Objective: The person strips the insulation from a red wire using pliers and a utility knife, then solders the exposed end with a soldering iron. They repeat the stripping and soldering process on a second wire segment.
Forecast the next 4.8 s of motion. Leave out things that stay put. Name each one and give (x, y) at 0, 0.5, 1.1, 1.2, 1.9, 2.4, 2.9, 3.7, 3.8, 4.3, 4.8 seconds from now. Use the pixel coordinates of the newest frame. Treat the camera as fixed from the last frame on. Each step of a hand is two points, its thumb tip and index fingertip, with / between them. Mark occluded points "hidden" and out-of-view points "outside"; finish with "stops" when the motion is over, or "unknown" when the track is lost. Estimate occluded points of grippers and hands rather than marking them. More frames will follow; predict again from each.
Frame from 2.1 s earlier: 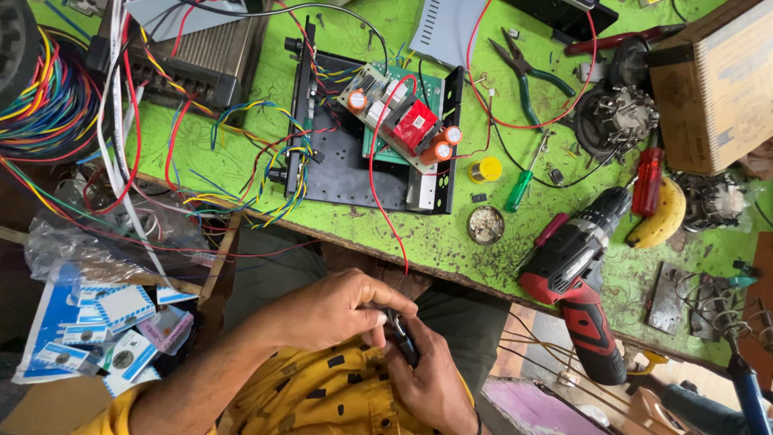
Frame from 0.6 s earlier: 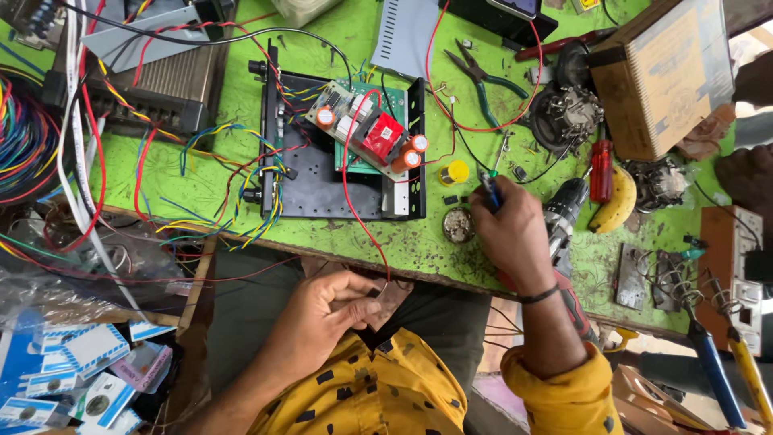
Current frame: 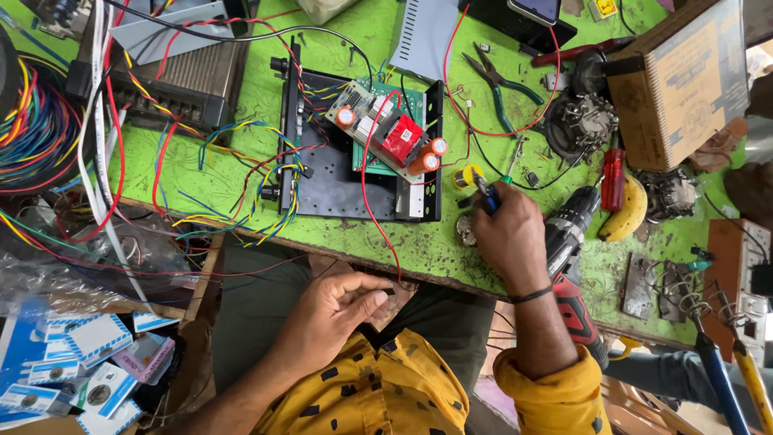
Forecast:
blue-handled wire cutters: (486, 193) (427, 325) (424, 321) (425, 321) (549, 223) (526, 175) stops
small black connector: hidden (408, 285) (412, 288) (412, 288) (393, 292) (375, 295) (402, 292) (398, 274) (397, 271) (413, 257) (412, 252)
blue-handled soldering iron: (716, 377) (716, 377) (716, 377) (716, 377) (716, 377) (716, 377) (716, 377) outside outside (719, 350) (719, 350)
left hand: (380, 298)/(389, 290) (397, 294)/(402, 286) (400, 299)/(410, 284) (400, 297)/(410, 282) (391, 301)/(400, 286) (370, 305)/(379, 287) (391, 303)/(400, 286) (392, 282)/(398, 264) (392, 281)/(396, 264) (407, 261)/(408, 246) (408, 258)/(415, 246)
right hand: (477, 200)/(491, 208) (417, 334)/(420, 298) (406, 327)/(413, 296) (405, 326)/(413, 293) (521, 229)/(547, 203) (545, 212)/(575, 186) (683, 411)/(688, 402) outside outside/(753, 434) (725, 400)/(702, 382) (618, 363)/(621, 350)

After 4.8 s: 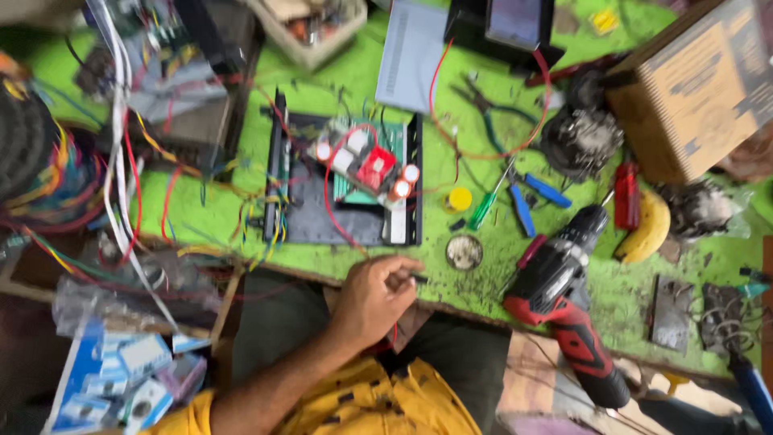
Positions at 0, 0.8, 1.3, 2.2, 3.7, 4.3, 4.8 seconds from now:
blue-handled wire cutters: (527, 195) (527, 195) (527, 195) (527, 195) (527, 195) (572, 195) (486, 344)
small black connector: (417, 278) (414, 287) (415, 290) (414, 293) (424, 312) (411, 318) (414, 320)
yellow-handled soldering iron: hidden hidden (508, 422) (512, 425) hidden outside outside
left hand: (413, 284)/(420, 272) (405, 295)/(408, 284) (406, 301)/(411, 287) (403, 299)/(409, 286) (418, 326)/(428, 301) (410, 330)/(415, 315) (419, 324)/(424, 306)
right hand: (654, 401)/(660, 387) (547, 434)/(563, 420) (503, 426)/(516, 413) outside/(528, 418) (723, 358)/outside (557, 206)/(610, 186) (468, 366)/(478, 329)

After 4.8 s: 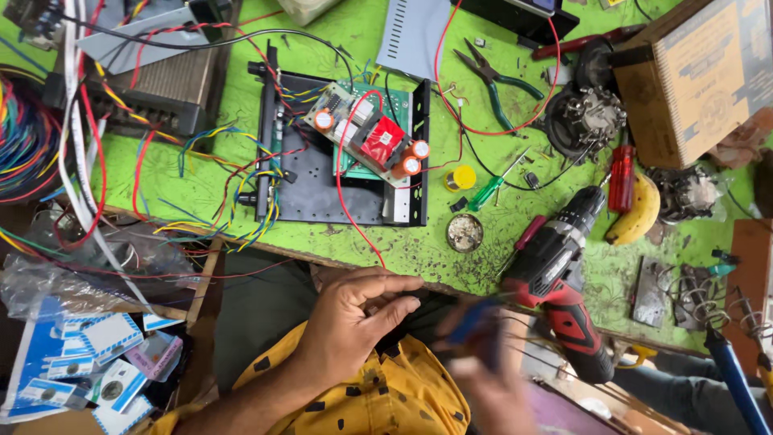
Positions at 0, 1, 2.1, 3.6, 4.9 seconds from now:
blue-handled wire cutters: (479, 324) (422, 341) (609, 211) (548, 160) (548, 160)
small black connector: (407, 299) (414, 303) (400, 309) (394, 283) (381, 300)
yellow-handled soldering iron: (767, 381) (767, 381) (767, 381) hidden (514, 405)
left hand: (413, 305)/(419, 286) (411, 309)/(420, 296) (396, 317)/(404, 301) (387, 289)/(396, 272) (376, 303)/(383, 286)
right hand: (461, 345)/(469, 308) (398, 363)/(414, 317) (572, 225)/(634, 205) outside (547, 413)/(540, 405)

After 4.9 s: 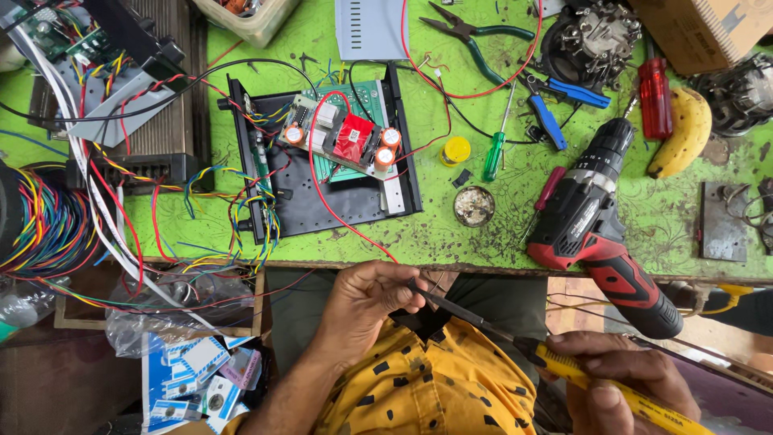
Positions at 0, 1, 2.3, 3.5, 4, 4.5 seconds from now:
yellow-handled soldering iron: (574, 372) (563, 350) (562, 351) (563, 353) (556, 359) outside
left hand: (405, 292)/(410, 274) (399, 295)/(401, 275) (398, 295)/(401, 277) (401, 295)/(404, 276) (404, 297)/(407, 278) (392, 303)/(398, 278)
right hand: (605, 378)/(599, 370) (591, 360)/(580, 352) (585, 356)/(579, 346) (582, 359)/(577, 345) (583, 366)/(580, 356) outside

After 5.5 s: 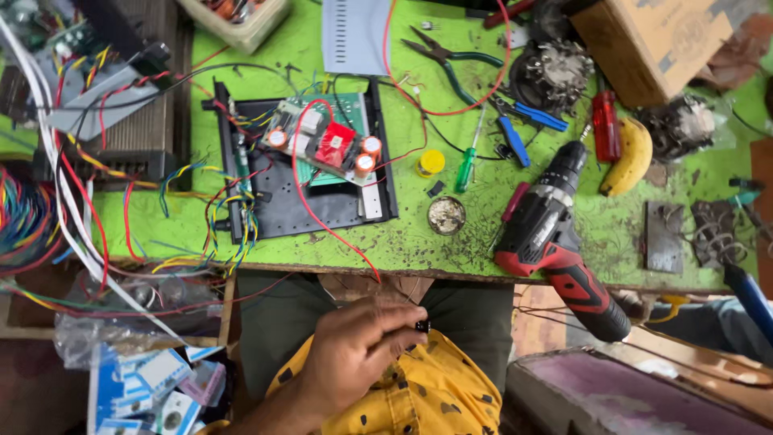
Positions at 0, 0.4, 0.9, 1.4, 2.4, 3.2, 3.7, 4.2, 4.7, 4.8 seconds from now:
small black connector: (422, 325) (399, 307) (395, 311) (377, 304) (388, 300) (397, 298) (387, 305) stops
left hand: (416, 340)/(413, 311) (385, 319)/(388, 302) (389, 324)/(390, 312) (372, 310)/(372, 300) (385, 311)/(389, 288) (381, 304)/(390, 294) (382, 308)/(388, 295) (380, 304)/(389, 293) stops

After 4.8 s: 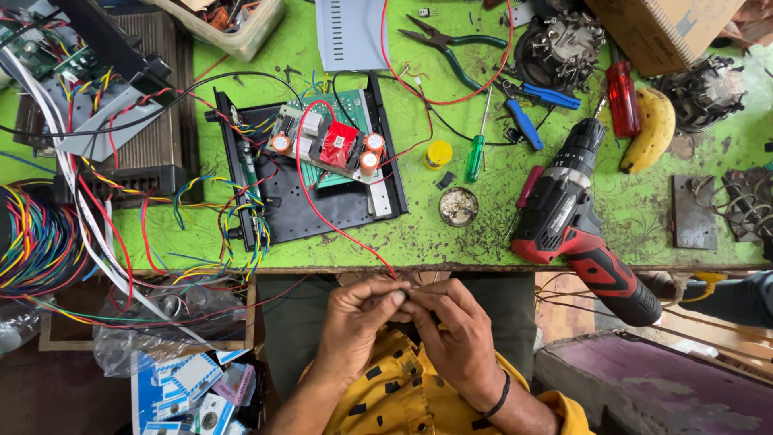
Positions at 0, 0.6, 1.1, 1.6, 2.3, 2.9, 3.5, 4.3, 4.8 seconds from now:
small black connector: (405, 296) (406, 297) (400, 300) (408, 303) (385, 282) (392, 289) (398, 301) (374, 277) (401, 288)
green-handled screwdriver: (475, 155) (475, 155) (475, 155) (475, 155) (482, 146) (482, 348) (493, 329) (474, 250) (470, 307)
left hand: (399, 295)/(406, 286) (403, 299)/(409, 290) (397, 297)/(407, 290) (401, 312)/(409, 287) (375, 288)/(392, 270) (384, 293)/(398, 279) (392, 309)/(402, 291) (378, 282)/(381, 265) (399, 302)/(393, 275)
right hand: (412, 308)/(412, 291) (413, 309)/(413, 296) (414, 312)/(412, 295) (418, 307)/(415, 313) (511, 124)/(498, 116) (426, 313)/(430, 308) (424, 316)/(430, 309) (445, 264)/(439, 272) (415, 294)/(412, 281)

